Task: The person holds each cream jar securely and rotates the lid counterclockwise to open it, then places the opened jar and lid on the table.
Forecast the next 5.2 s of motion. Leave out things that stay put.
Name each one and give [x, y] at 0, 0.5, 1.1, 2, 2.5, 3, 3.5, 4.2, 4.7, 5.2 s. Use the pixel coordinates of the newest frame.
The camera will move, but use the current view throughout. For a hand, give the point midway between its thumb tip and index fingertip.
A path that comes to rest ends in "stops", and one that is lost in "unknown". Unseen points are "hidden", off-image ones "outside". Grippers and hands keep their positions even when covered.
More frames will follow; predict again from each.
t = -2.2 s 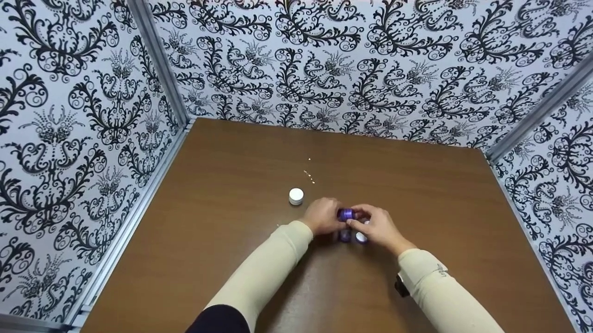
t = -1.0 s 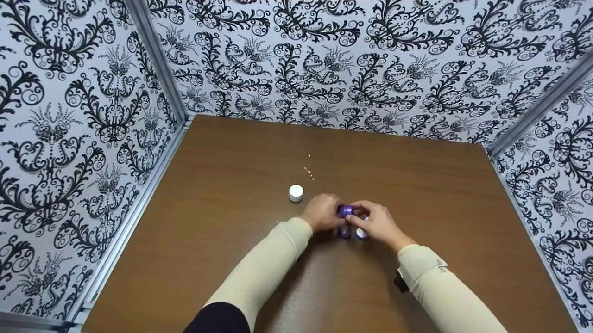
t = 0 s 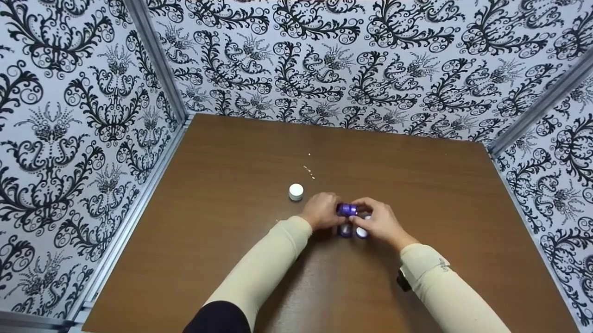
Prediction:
small purple cream jar: [344, 210] [342, 208] [342, 208] [340, 207] [340, 207] [340, 207] [339, 207] [342, 202] [345, 196] [344, 194]
purple jar lid with white lining: [353, 210] [356, 208] [364, 206] [368, 203] stops
left hand: [346, 216] [345, 215] [345, 213] [342, 213] [342, 213] [342, 212] [341, 213] [343, 210] [344, 203] [344, 200]
right hand: [353, 215] [358, 212] [364, 208] [369, 205] [371, 204] [374, 206] stops

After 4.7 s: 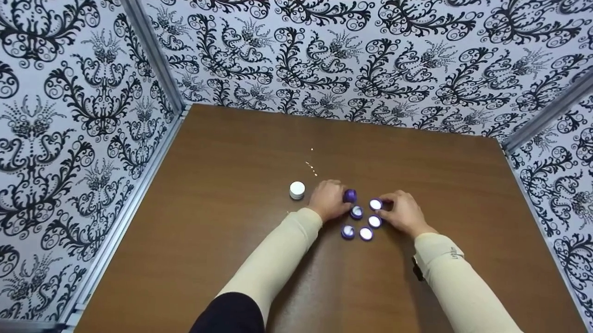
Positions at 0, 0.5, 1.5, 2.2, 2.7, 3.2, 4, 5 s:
left hand: [348, 203] [348, 199] [350, 200] [351, 198] [351, 198] [351, 199] [349, 200] [314, 215]

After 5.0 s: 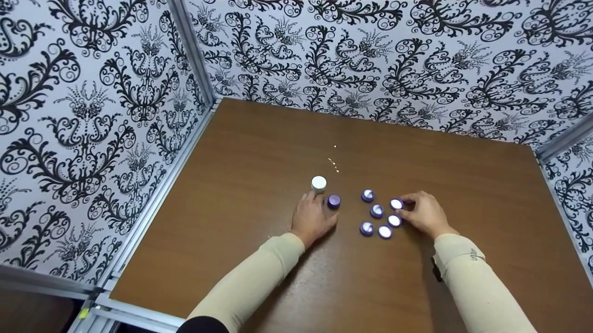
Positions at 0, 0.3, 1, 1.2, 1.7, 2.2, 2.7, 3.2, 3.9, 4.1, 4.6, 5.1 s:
purple jar lid with white lining: [334, 199] [334, 199] [334, 199] [334, 199] [334, 200] [334, 200] [337, 201] [336, 203] [337, 206] [337, 207] stops
right hand: [402, 208] [401, 209] [402, 209] [401, 209] [402, 209] [405, 209] [395, 202] [352, 204] [341, 208] [342, 210] stops

